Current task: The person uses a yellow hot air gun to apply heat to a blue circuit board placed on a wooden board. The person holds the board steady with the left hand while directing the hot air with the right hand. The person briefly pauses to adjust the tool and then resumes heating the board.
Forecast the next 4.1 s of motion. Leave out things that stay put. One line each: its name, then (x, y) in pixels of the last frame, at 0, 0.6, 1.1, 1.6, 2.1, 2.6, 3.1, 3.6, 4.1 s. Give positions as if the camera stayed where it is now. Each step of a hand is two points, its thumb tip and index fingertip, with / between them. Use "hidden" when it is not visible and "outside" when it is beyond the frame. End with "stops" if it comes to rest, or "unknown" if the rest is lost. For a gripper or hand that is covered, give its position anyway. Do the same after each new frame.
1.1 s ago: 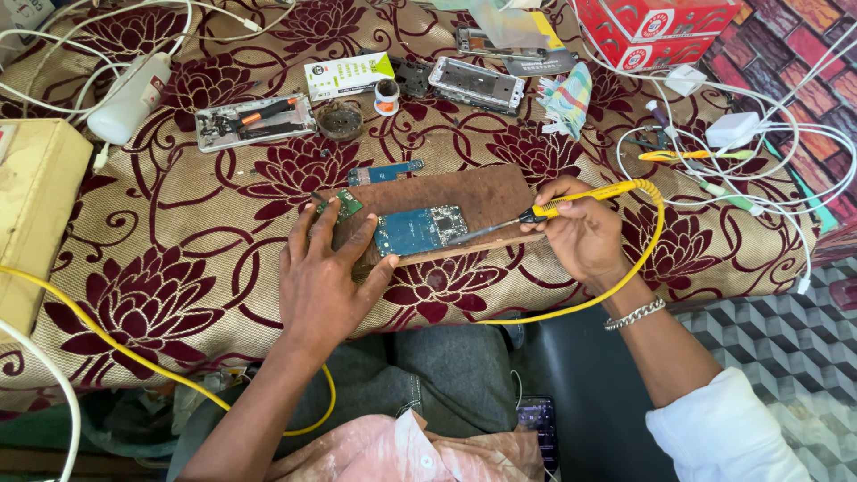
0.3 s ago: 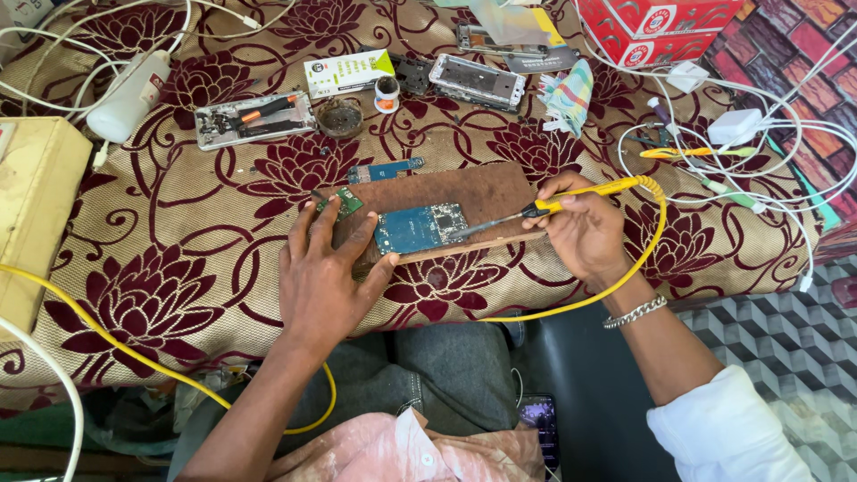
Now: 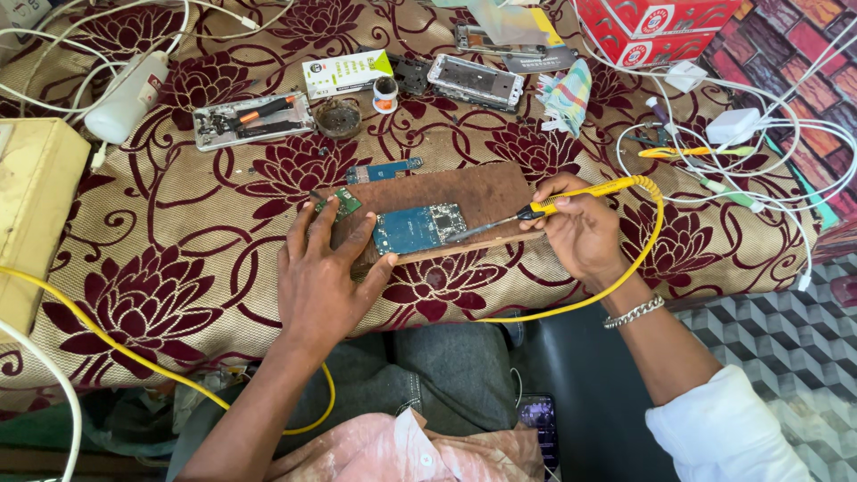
right hand: (566, 201)/(544, 197) (568, 198)/(545, 196) (562, 196)/(540, 196) (568, 196)/(546, 196) (566, 193)/(545, 194) (563, 190)/(542, 193) stops

